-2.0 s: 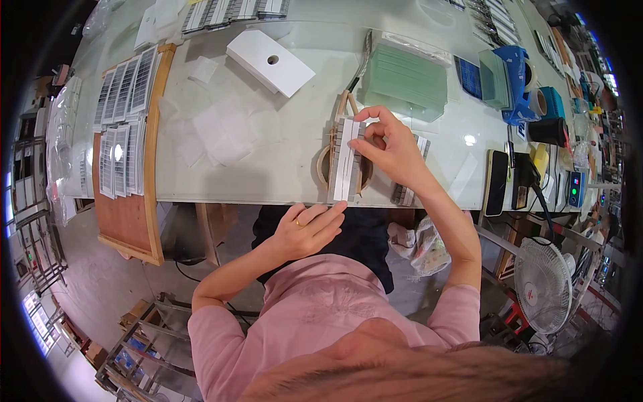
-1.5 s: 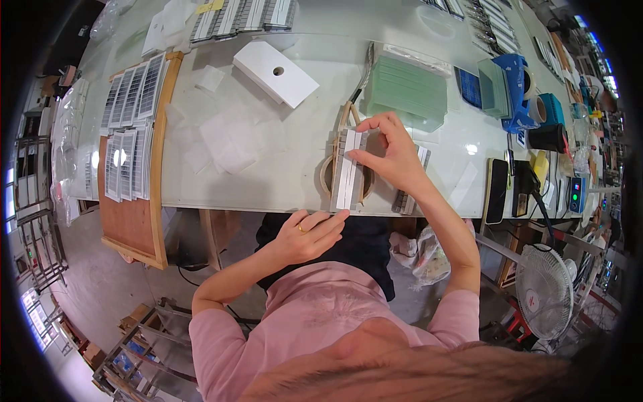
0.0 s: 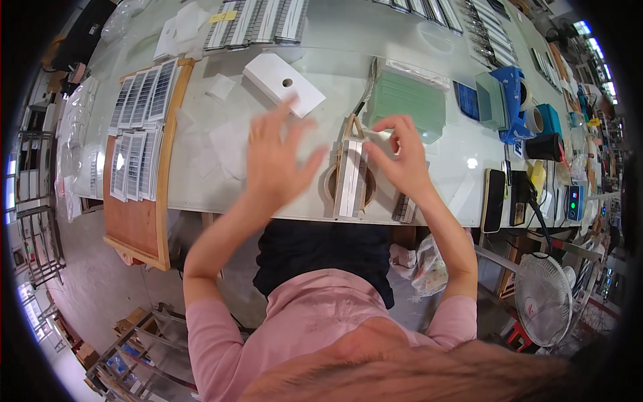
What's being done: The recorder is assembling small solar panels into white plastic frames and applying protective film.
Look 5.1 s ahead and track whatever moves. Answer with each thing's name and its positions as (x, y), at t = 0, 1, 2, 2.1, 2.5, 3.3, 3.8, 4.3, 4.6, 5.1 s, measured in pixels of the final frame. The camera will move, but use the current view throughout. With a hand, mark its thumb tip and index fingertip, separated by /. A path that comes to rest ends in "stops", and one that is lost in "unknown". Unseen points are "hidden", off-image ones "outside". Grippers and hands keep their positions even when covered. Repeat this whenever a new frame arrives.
small solar cell panel: (351, 179) (351, 179) hidden hidden hidden hidden (368, 187) (363, 184) (362, 184) (353, 199)
white backing sheet with hole: (284, 82) (280, 79) (350, 181) (349, 181) (348, 182) (351, 176) hidden hidden hidden hidden
left hand: (320, 161)/(312, 141) (290, 95)/(284, 89) (324, 225)/(327, 224) (322, 225)/(327, 224) (321, 224)/(327, 223) (331, 209)/(343, 185) (349, 141)/(368, 171) (353, 181)/(368, 163) (353, 181)/(367, 162) (348, 189)/(358, 180)
right hand: (365, 150)/(376, 133) (380, 141)/(380, 133) (357, 173)/(374, 176) (357, 173)/(373, 176) (355, 174)/(372, 176) (355, 203)/(357, 199) (377, 164)/(382, 152) (381, 161)/(393, 150) (383, 156)/(387, 157) (377, 161)/(385, 160)

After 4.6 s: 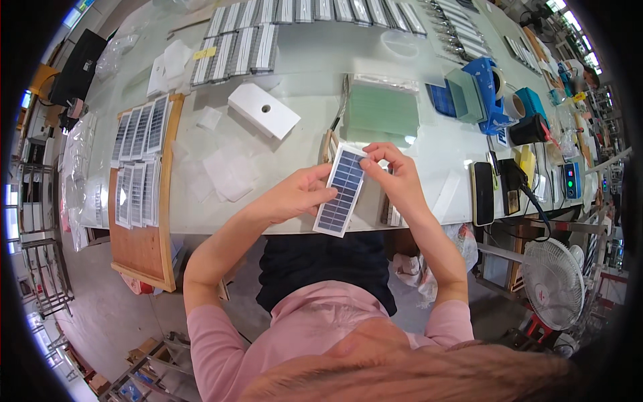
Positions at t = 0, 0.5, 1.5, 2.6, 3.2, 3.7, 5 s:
small solar cell panel: (341, 190) (337, 205) (299, 215) (124, 194) stops
clear glass plate: hidden hidden hidden hidden (376, 135) (336, 189) (337, 188)
translucent film strip: hidden hidden hidden hidden (255, 147) (277, 185) (335, 193)
left hand: (337, 191)/(350, 172) (334, 199)/(345, 191) (285, 215)/(296, 200) (112, 195)/(109, 189) (255, 141)/(251, 136) (266, 170)/(265, 159) (323, 236)/(324, 232)
right hand: (363, 164)/(368, 165) (359, 170)/(367, 168) (361, 189)/(372, 168) (376, 139)/(381, 126) (376, 151)/(388, 114) (341, 189)/(345, 157) (341, 167)/(350, 153)

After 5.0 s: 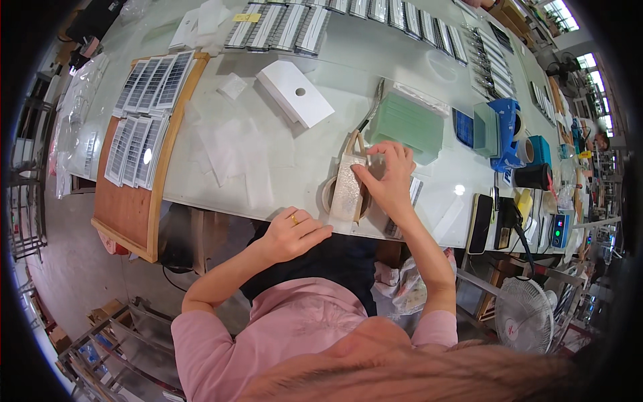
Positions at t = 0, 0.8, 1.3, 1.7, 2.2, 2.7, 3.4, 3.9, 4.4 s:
small solar cell panel: hidden (409, 207) (376, 194) (355, 193) (408, 185) (408, 192) (355, 192) stops
left hand: (324, 234)/(328, 230) (327, 240)/(336, 238) (328, 250)/(331, 246) (326, 251)/(332, 245) (333, 235)/(338, 228) (329, 238)/(335, 235) (330, 251)/(329, 250) stops
right hand: (357, 169)/(369, 158) (407, 203)/(421, 179) (382, 177)/(386, 158) (361, 176)/(368, 163) (416, 173)/(423, 155) (412, 177)/(420, 160) (359, 175)/(365, 161) stops

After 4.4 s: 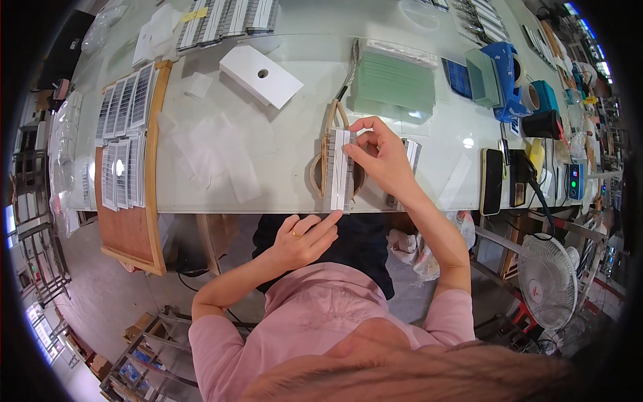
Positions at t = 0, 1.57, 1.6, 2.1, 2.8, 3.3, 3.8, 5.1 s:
small solar cell panel: (340, 171) (338, 171) (338, 171) (338, 172) (339, 178) (338, 188) (338, 188) hidden
white backing sheet with hole: hidden hidden hidden hidden (263, 74) (260, 72) (325, 112) (338, 170)
left hand: (328, 233)/(331, 229) (329, 232)/(327, 231) (329, 232)/(327, 231) (326, 230)/(325, 231) (294, 150)/(287, 134) (281, 102)/(270, 88) (300, 169)/(307, 154) (323, 210)/(327, 201)
right hand: (347, 149)/(352, 133) (343, 150)/(354, 134) (343, 150)/(354, 133) (342, 151)/(352, 134) (347, 142)/(359, 124) (354, 138)/(364, 124) (364, 131)/(351, 136) (342, 211)/(353, 184)

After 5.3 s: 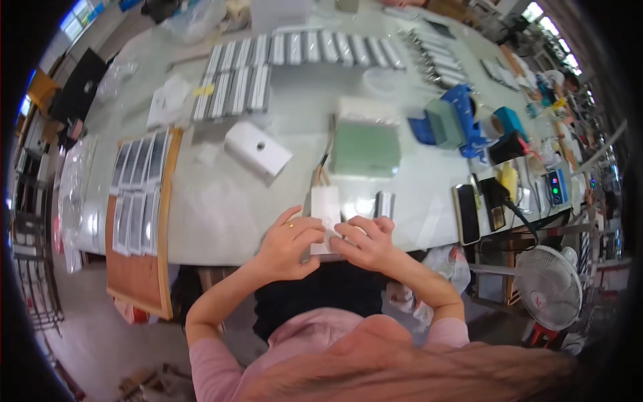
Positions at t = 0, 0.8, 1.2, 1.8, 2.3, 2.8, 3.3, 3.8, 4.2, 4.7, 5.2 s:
small solar cell panel: hidden (325, 205) (322, 199) (321, 203) (320, 204) (327, 233) (321, 229) (218, 224) (124, 213) (119, 222) (119, 222)
left hand: (315, 251)/(322, 237) (320, 207)/(334, 193) (316, 200)/(327, 185) (315, 203)/(325, 185) (313, 204)/(325, 187) (322, 230)/(328, 222) (311, 230)/(299, 213) (202, 231)/(206, 216) (115, 224)/(116, 214) (178, 202)/(173, 206) (203, 196)/(198, 186)
right hand: (339, 243)/(336, 239) (356, 221)/(362, 218) (344, 239)/(346, 233) (343, 234)/(342, 233) (345, 235)/(348, 232) (341, 210)/(346, 205) (345, 218)/(358, 204) (359, 211)/(366, 194) (356, 214)/(364, 197) (369, 164)/(367, 149) (375, 153)/(379, 127)

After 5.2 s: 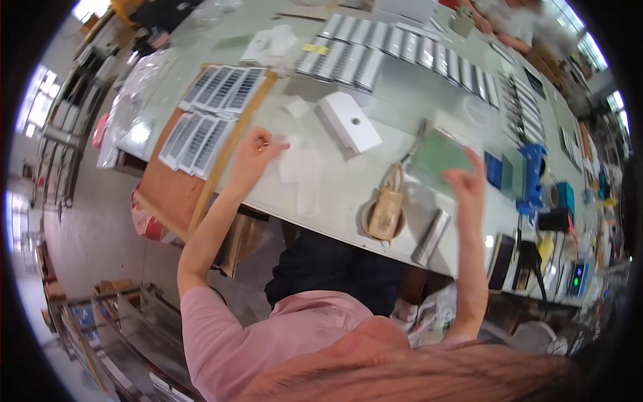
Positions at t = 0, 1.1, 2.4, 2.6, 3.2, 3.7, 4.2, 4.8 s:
clear glass plate: (442, 173) (391, 213) stops
translucent film strip: (288, 156) (367, 216) (359, 259) (339, 302) (383, 224) (385, 220) stops
left hand: (278, 145)/(276, 134) (356, 216)/(371, 198) (337, 204)/(342, 193) (338, 207)/(339, 199) (352, 247)/(362, 250) (361, 249)/(365, 243) (360, 248)/(367, 242) (359, 263)/(364, 256)
right hand: (452, 174)/(463, 153) (376, 207)/(387, 197) (366, 271)/(367, 267) (356, 306)/(357, 303) (397, 203)/(403, 201) (397, 193)/(406, 193) (440, 218)/(452, 204) (445, 234)/(457, 218)

